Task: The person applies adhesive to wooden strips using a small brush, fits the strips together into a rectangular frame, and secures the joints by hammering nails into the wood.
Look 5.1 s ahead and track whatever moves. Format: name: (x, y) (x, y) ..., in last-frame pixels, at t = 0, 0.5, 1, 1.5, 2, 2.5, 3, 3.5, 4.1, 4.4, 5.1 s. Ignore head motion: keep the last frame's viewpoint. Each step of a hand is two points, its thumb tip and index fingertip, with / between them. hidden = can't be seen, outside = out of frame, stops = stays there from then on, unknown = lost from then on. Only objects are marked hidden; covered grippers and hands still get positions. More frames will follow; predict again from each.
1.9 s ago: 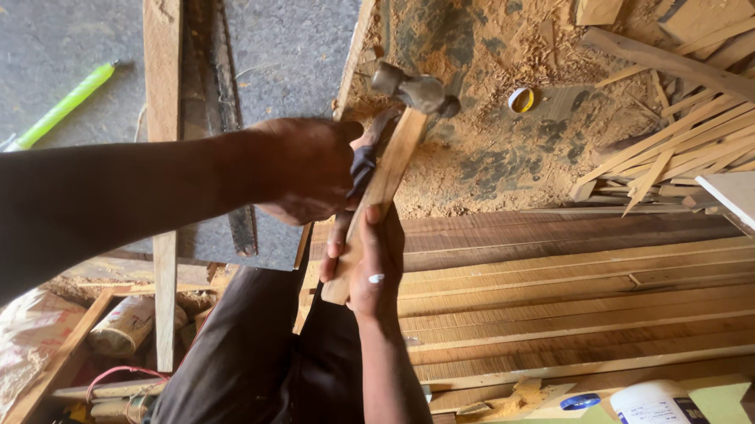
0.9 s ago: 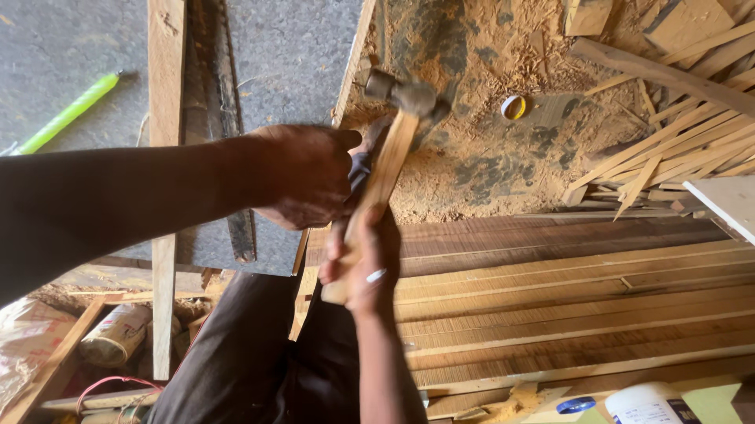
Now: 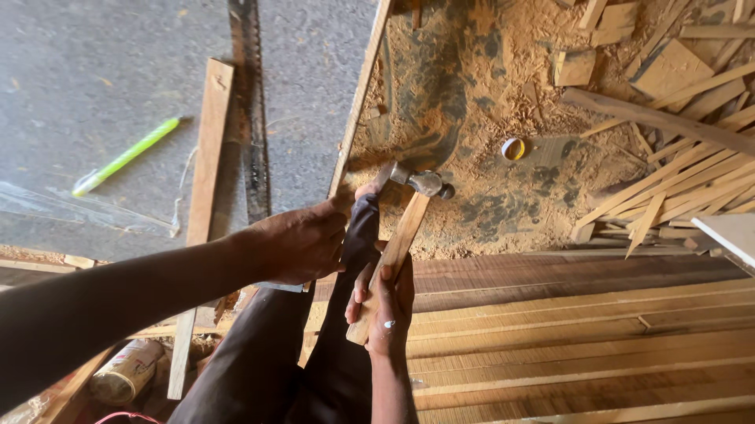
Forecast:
ball-peen hammer with wooden handle: (399, 243) (405, 206) (400, 220) (395, 231) (407, 232) (390, 211) (423, 242) (384, 222) (379, 219) (371, 219) (385, 219)
left hand: (326, 270)/(322, 245) (338, 260)/(325, 245) (347, 263)/(314, 257) (347, 259)/(314, 258) (328, 264)/(329, 249) (344, 262)/(335, 238) (319, 253)/(314, 246) (312, 261)/(313, 253) (313, 264)/(314, 258) (307, 252)/(300, 244) (331, 263)/(345, 243)
right hand: (386, 267)/(379, 244) (385, 255)/(393, 231) (376, 252)/(387, 221) (369, 259)/(384, 228) (384, 266)/(407, 226) (382, 239)/(368, 206) (414, 253)/(394, 219) (380, 251)/(358, 221) (371, 239)/(352, 214) (363, 240)/(341, 222) (376, 247)/(358, 222)

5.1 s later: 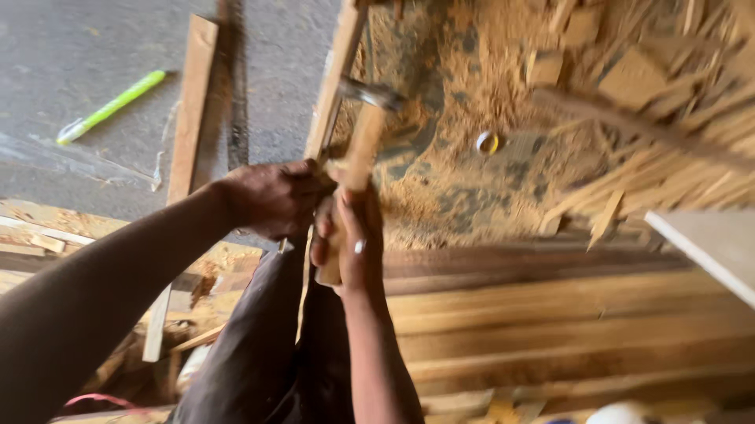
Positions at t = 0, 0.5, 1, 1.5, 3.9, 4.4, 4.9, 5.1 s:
ball-peen hammer with wooden handle: (355, 171) (384, 164) (394, 165) (390, 101) (570, 177) (527, 197) (395, 259) (376, 259)
left hand: (307, 223)/(321, 205) (313, 217)/(297, 217) (312, 221)/(294, 221) (309, 224)/(285, 223) unknown
right hand: (345, 193)/(331, 174) (372, 193)/(378, 183) (374, 197)/(387, 180) (377, 133)/(393, 132) (564, 187)/(554, 195) (507, 209)/(504, 213) (381, 276)/(376, 271) (358, 280)/(355, 274)

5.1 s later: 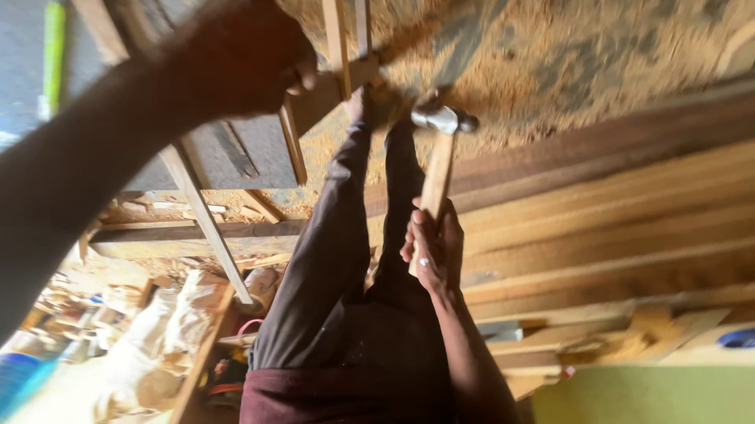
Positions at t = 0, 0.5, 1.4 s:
ball-peen hammer with wooden handle: (436, 180) (394, 198) (361, 172)
left hand: (300, 80)/(310, 86) (289, 85)/(298, 86) (290, 85)/(301, 51)
right hand: (416, 211)/(416, 204) (379, 223)/(381, 210) (347, 206)/(332, 199)

